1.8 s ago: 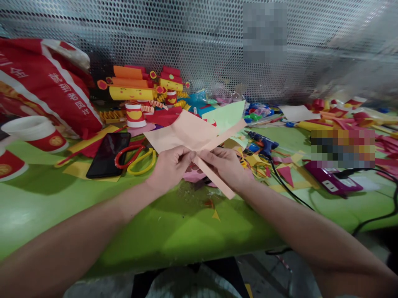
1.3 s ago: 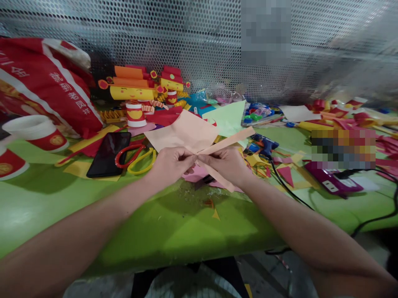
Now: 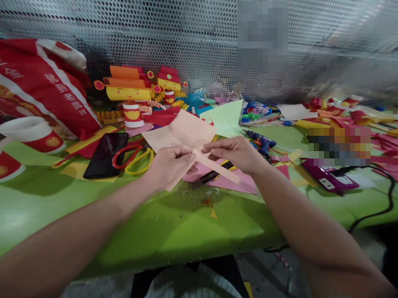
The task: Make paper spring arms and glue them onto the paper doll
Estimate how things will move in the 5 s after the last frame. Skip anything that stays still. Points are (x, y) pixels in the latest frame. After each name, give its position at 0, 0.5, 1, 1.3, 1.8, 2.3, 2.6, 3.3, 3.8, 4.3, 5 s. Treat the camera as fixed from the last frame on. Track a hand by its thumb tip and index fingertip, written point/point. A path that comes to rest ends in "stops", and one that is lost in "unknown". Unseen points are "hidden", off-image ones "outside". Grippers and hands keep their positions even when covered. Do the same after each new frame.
left hand: (198, 156)/(198, 159) (196, 164)/(195, 167) (196, 166)/(195, 170) (197, 168)/(194, 174) (198, 162)/(194, 173) (197, 159)/(196, 160) (193, 154)/(191, 156) (197, 154)/(201, 156) (197, 155)/(198, 159) (199, 156)/(201, 156) (188, 155)/(195, 161)
right hand: (206, 155)/(198, 151) (195, 166)/(196, 166) (195, 168)/(196, 169) (193, 166)/(198, 167) (195, 159)/(199, 167) (198, 156)/(198, 157) (197, 161)/(193, 163) (195, 153)/(202, 156) (195, 153)/(202, 155) (196, 153)/(201, 155) (195, 154)/(196, 156)

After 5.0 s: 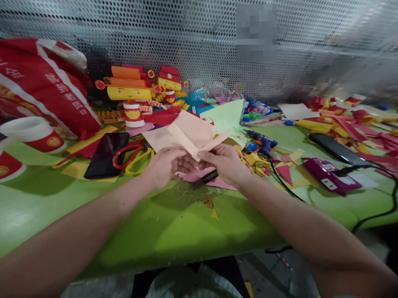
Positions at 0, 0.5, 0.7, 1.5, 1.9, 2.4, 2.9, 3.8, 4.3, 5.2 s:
left hand: (188, 155)/(195, 161) (200, 155)/(195, 163) (199, 156)/(196, 162) (193, 158)/(192, 166) (192, 158)/(192, 163) (194, 155)/(195, 161) (194, 150)/(193, 156) (199, 159)/(199, 160) (201, 156)/(198, 161) (197, 159)/(191, 169)
right hand: (196, 154)/(197, 156) (196, 156)/(196, 158) (195, 155)/(197, 158) (193, 160)/(194, 157) (195, 156)/(196, 159) (200, 159)/(191, 158) (198, 159)/(190, 152) (199, 155)/(196, 159) (200, 154)/(197, 158) (203, 160)/(201, 165)

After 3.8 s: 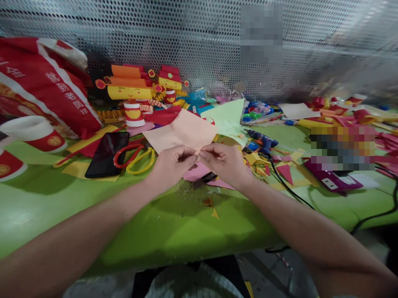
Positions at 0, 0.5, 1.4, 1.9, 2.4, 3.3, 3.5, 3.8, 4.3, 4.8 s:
peach paper strips folded into a spring: (197, 154) (197, 153) (198, 158) (196, 156) (196, 155) (196, 162) (197, 161) (195, 161) (195, 166) (197, 167)
left hand: (200, 159)/(200, 159) (201, 156)/(198, 161) (198, 158)/(192, 168) (192, 163)/(191, 171) (196, 160)/(193, 170) (201, 161)/(197, 170) (201, 160)/(199, 169) (197, 157)/(197, 164) (194, 167)/(200, 167) (198, 169)/(202, 171)
right hand: (199, 155)/(196, 158) (200, 154)/(197, 157) (203, 159)/(201, 164) (197, 161)/(200, 162) (197, 161)/(202, 161) (197, 160)/(205, 172) (201, 156)/(206, 171) (196, 158)/(207, 172) (192, 168)/(201, 177) (194, 167)/(205, 176)

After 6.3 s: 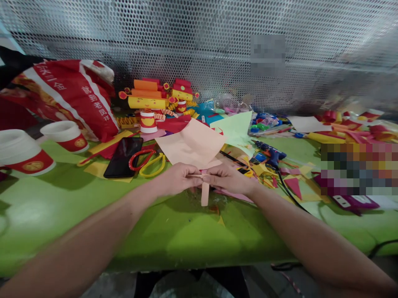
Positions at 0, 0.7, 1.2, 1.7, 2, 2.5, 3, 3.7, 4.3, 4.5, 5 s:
peach paper strips folded into a spring: (205, 179) (202, 177) (200, 166) (203, 167) (202, 166) (203, 166) (204, 166) (206, 171) (204, 169) stops
left hand: (204, 182)/(205, 186) (203, 178)/(201, 184) (199, 164)/(201, 172) (202, 168)/(202, 174) (201, 170)/(202, 177) (203, 173)/(204, 178) (206, 173)/(204, 177) (209, 178)/(206, 184) (206, 178)/(201, 183) (206, 175)/(204, 181) (206, 170)/(203, 170)
right hand: (201, 179)/(201, 190) (199, 176)/(206, 186) (208, 171)/(203, 170) (206, 169)/(205, 172) (202, 169)/(207, 170) (202, 170)/(205, 164) (204, 171)/(206, 166) (206, 168)/(213, 182) (204, 169)/(212, 181) (204, 169)/(211, 181) (206, 165)/(208, 178)

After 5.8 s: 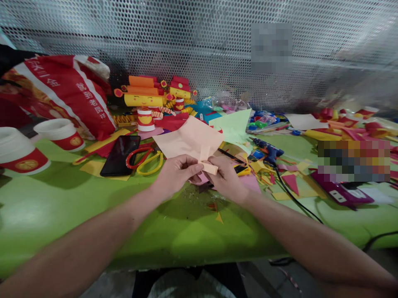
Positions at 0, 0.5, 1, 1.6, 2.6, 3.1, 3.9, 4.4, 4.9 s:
peach paper strips folded into a spring: (205, 165) (205, 165) (202, 165) (201, 161) (199, 165) (201, 165) (199, 171) stops
left hand: (207, 166)/(200, 169) (209, 169)/(197, 171) (206, 169)/(198, 172) (204, 166)/(197, 169) (200, 163)/(196, 168) (205, 164)/(200, 168) (189, 158)/(190, 169) unknown
right hand: (203, 167)/(208, 176) (201, 166)/(209, 179) (206, 166)/(206, 181) (203, 162)/(205, 163) (207, 170)/(199, 167) (206, 169)/(198, 170) (200, 166)/(203, 174) stops

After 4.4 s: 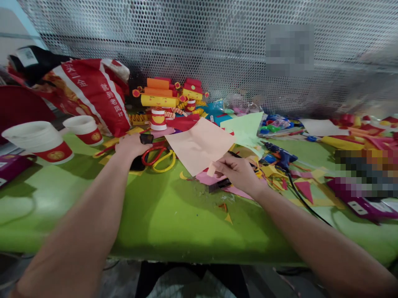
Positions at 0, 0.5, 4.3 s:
black smartphone: (138, 151) (138, 151) (117, 151)
right hand: (212, 164)/(215, 173) (212, 165)/(214, 173) (177, 140)/(179, 145)

